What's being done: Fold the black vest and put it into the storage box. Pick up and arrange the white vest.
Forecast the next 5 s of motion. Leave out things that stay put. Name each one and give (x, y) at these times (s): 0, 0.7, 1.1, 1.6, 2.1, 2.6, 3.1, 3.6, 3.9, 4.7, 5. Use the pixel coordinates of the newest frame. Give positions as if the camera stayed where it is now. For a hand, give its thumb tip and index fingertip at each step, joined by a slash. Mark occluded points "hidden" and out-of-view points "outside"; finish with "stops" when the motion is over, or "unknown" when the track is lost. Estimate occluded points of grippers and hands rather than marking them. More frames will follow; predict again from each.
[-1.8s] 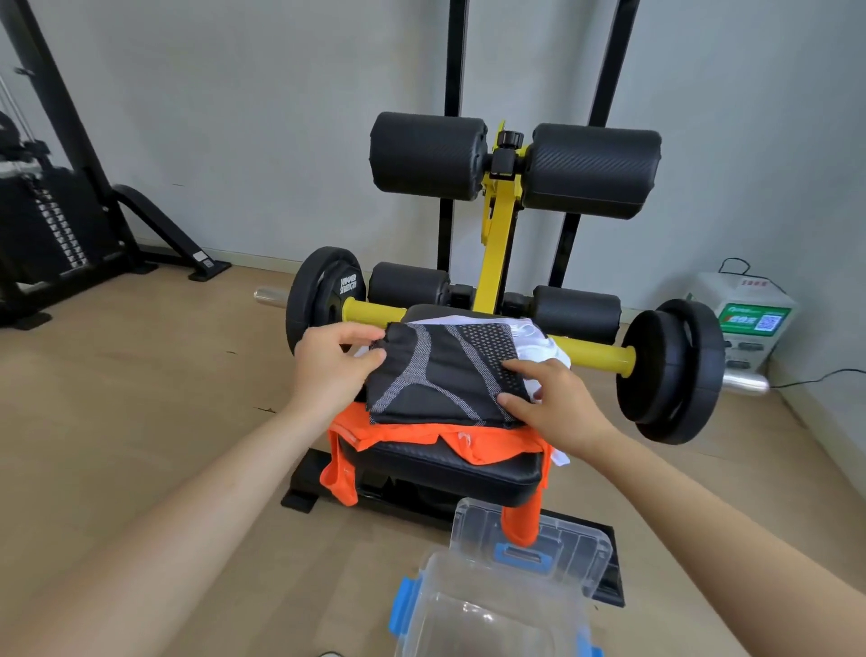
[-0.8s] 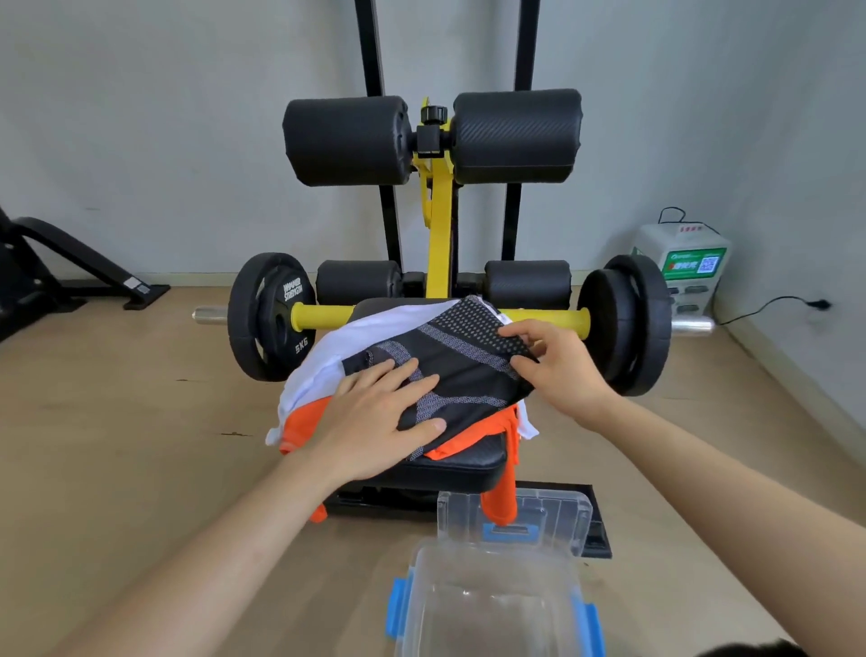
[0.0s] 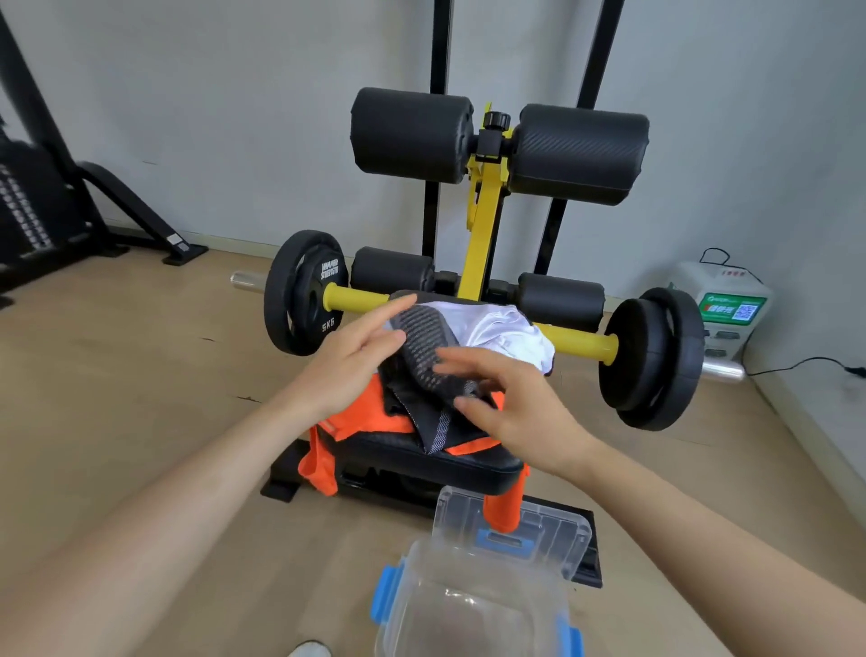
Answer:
black vest with grey pattern: (425, 368) (441, 387) (460, 380) (536, 484) outside outside (484, 645) outside stops
white NASA vest: (480, 329) (480, 329) (480, 329) (480, 329) (480, 329) (480, 329) (480, 329) (480, 329) (480, 329) (467, 340) (475, 339)
left hand: (403, 336)/(418, 302) (429, 419)/(410, 351) (432, 395)/(409, 330) (467, 461)/(467, 384) (506, 555)/(517, 495) (476, 598)/(495, 570) (434, 618)/(451, 594) (479, 608)/(492, 600) (508, 571)/(525, 567) (409, 336)/(408, 341) (476, 286)/(484, 288)
right hand: (464, 401)/(444, 356) (455, 409)/(473, 387) (460, 406)/(469, 367) (531, 431)/(514, 393) (610, 524)/(589, 482) (554, 589)/(540, 556) (520, 645)/(511, 607) (519, 610)/(512, 601) (556, 544)/(550, 540) (509, 389)/(511, 369) (499, 337)/(510, 284)

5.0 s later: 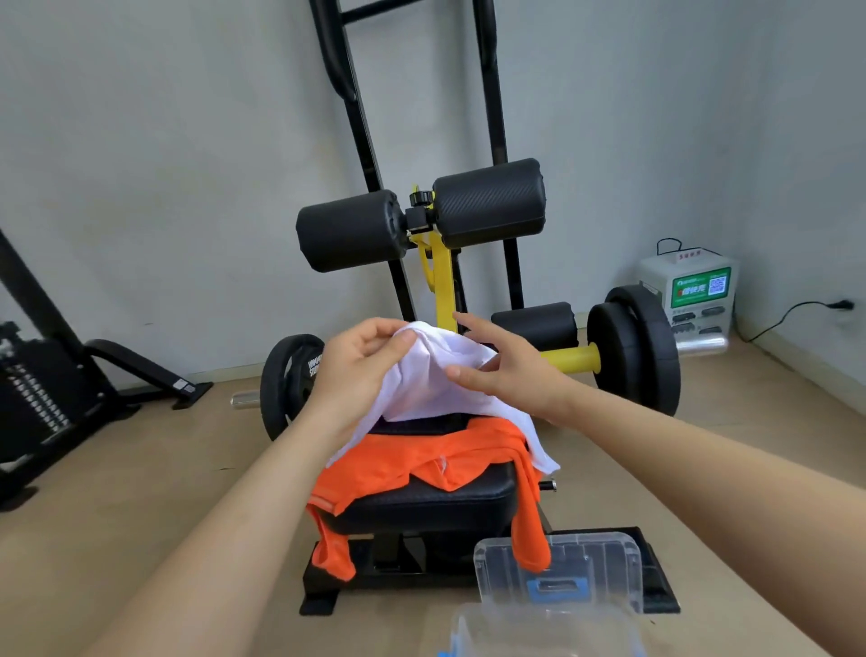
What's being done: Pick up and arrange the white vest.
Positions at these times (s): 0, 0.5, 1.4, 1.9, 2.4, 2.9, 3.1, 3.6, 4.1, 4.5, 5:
white NASA vest: (426, 379) (488, 394) (514, 421) (524, 491) (526, 541) (520, 546) (521, 546) (518, 507) (560, 515) (501, 502) (478, 515)
left hand: (408, 333)/(415, 333) (414, 410)/(410, 423) (419, 423)/(406, 436) (491, 404)/(491, 371) (462, 460)/(472, 458) (482, 473)/(478, 438) (487, 458)/(480, 456) (469, 388)/(474, 402) (533, 389)/(535, 395) (439, 344)/(446, 345) (375, 374)/(371, 389)
right hand: (446, 371)/(446, 324) (535, 343)/(551, 347) (625, 360)/(617, 366) (509, 391)/(523, 405) (539, 462)/(538, 457) (527, 474)/(523, 474) (517, 522)/(519, 476) (555, 388)/(560, 392) (533, 377)/(532, 382) (574, 461)/(582, 455) (571, 414)/(573, 421)

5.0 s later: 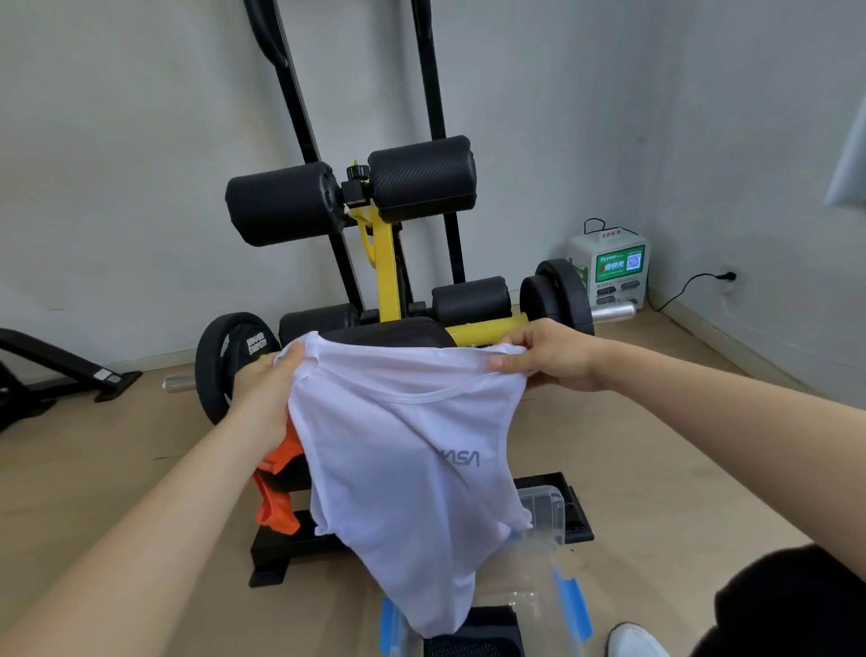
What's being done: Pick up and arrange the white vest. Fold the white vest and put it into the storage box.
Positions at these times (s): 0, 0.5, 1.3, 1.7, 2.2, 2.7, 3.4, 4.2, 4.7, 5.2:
white NASA vest: (410, 461) (416, 461) (419, 459) (415, 449) (411, 445) (345, 403) (357, 375) (362, 423) (369, 425) (368, 430)
left hand: (310, 338)/(306, 352) (319, 343)/(338, 355) (291, 343)/(302, 340) (283, 326)/(288, 326) (270, 303)/(279, 302) (189, 246)/(186, 257) (247, 277)/(240, 282) (270, 359)/(271, 357) (337, 388)/(338, 380) (417, 449)/(409, 437)
right hand: (489, 366)/(493, 373) (506, 305)/(504, 316) (506, 296)/(507, 302) (514, 286)/(524, 293) (501, 272)/(514, 283) (399, 216)/(407, 221) (384, 237)/(385, 241) (422, 316)/(414, 315) (434, 361)/(439, 358) (444, 479)/(459, 451)

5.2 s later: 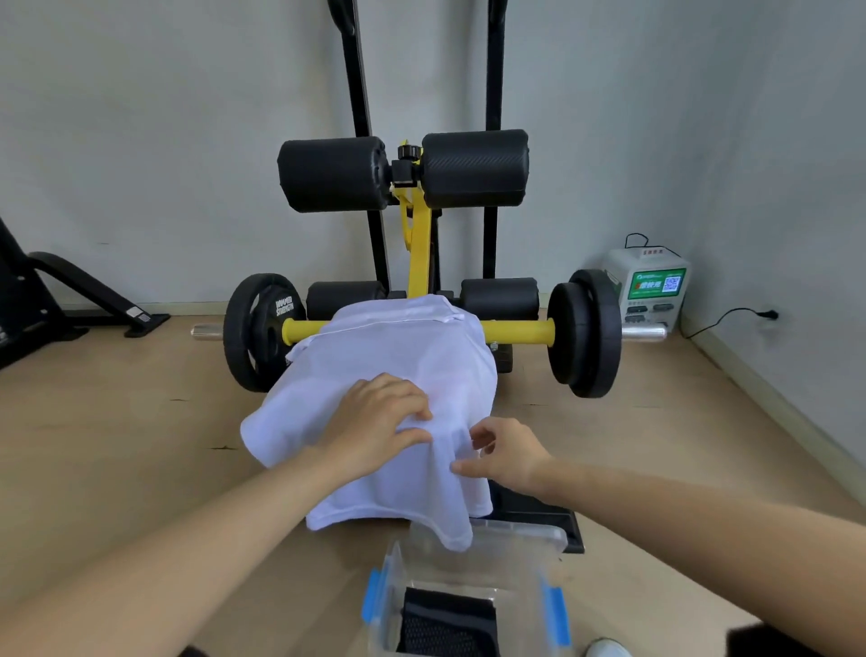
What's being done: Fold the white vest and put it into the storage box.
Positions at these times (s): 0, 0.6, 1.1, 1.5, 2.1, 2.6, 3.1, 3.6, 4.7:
white NASA vest: (386, 409) (393, 408) (388, 403) (379, 395) (374, 397) (384, 398) (396, 401) (395, 402) (384, 380)
left hand: (431, 436)/(424, 423) (441, 421)/(433, 407) (488, 383)/(477, 394) (418, 330)/(416, 353) (383, 369)/(383, 366) (499, 370)/(479, 354) (492, 413)/(465, 416) (402, 424)/(388, 433) (377, 345)/(371, 334)
right hand: (452, 469)/(470, 445) (509, 428)/(512, 433) (503, 389)/(506, 374) (467, 445)/(461, 364) (419, 387)/(436, 398) (505, 317)/(515, 334) (523, 324)/(527, 341) (521, 346)/(523, 361) (439, 328)/(440, 321)

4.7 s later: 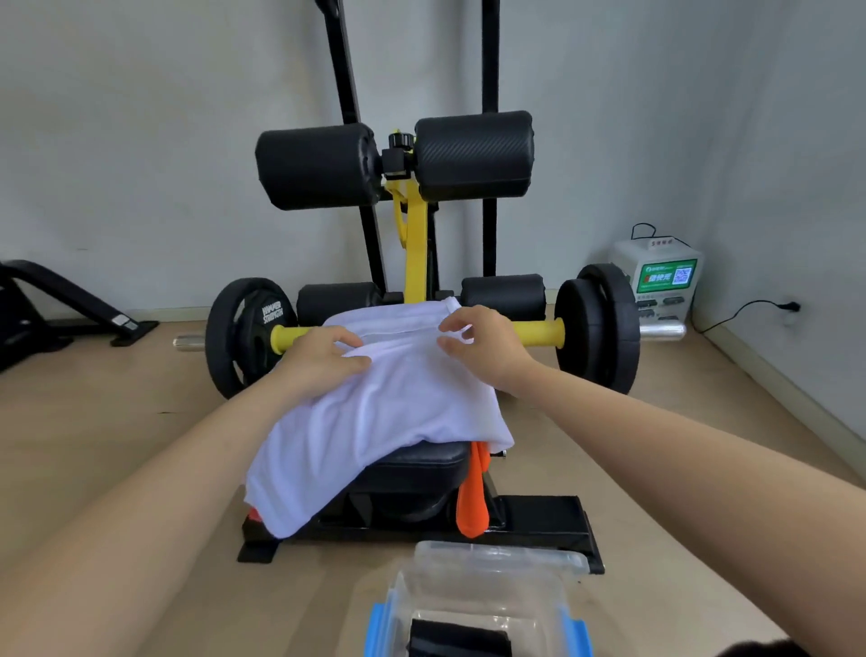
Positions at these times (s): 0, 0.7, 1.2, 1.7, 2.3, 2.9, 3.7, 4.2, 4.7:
white NASA vest: (379, 400) (352, 412) (337, 408) (352, 390) (367, 379) (370, 408) (372, 401) (373, 399) (376, 394)
left hand: (370, 359)/(363, 346) (292, 432)/(287, 432) (230, 427)/(231, 435) (233, 392)/(227, 378) (323, 468)/(305, 430) (311, 482)/(300, 474) (334, 399)/(330, 372) (360, 492)/(346, 463) (332, 437)/(332, 446)
right hand: (441, 338)/(441, 330) (372, 366)/(376, 365) (374, 327)/(372, 330) (384, 338)/(382, 305) (430, 430)/(430, 411) (472, 440)/(476, 437) (428, 389)/(421, 355) (444, 472)/(436, 435) (459, 420)/(462, 427)

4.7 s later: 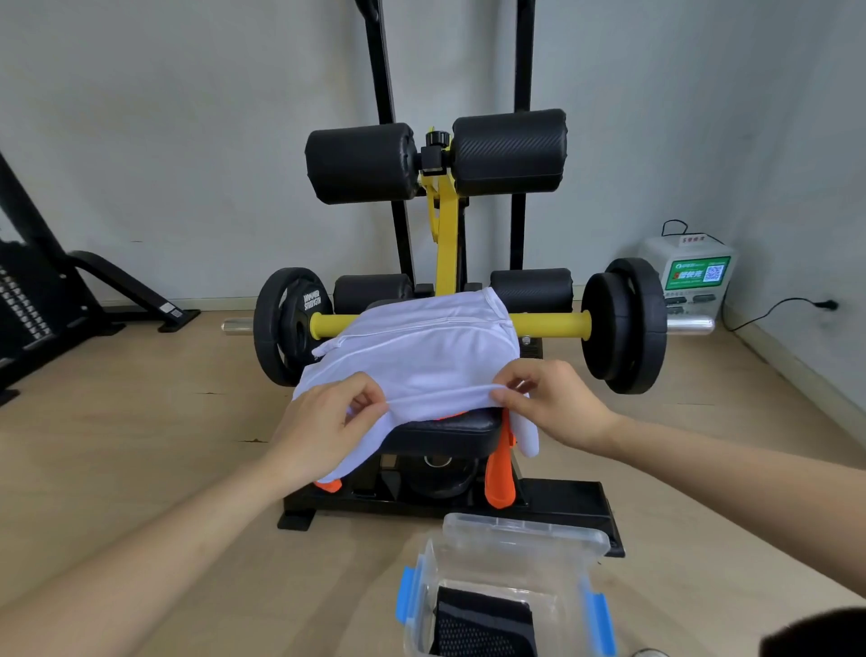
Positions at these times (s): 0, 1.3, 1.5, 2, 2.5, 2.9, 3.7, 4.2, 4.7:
white NASA vest: (419, 366) (418, 324) (415, 302) (429, 320) (424, 303) (419, 377) (430, 391) (436, 374) (409, 377)
left hand: (381, 402)/(380, 410) (335, 290)/(339, 293) (333, 261)/(335, 267) (400, 350)/(401, 338) (354, 297)/(368, 297) (356, 422)/(361, 415) (430, 346)/(430, 347) (416, 305)/(423, 308) (536, 394)/(510, 389)
right hand: (494, 392)/(497, 398) (505, 277)/(496, 283) (490, 241)/(479, 247) (478, 342)/(477, 325) (491, 287)/(488, 291) (497, 405)/(496, 401) (529, 382)/(521, 371) (551, 348)/(549, 345) (560, 385)/(557, 379)

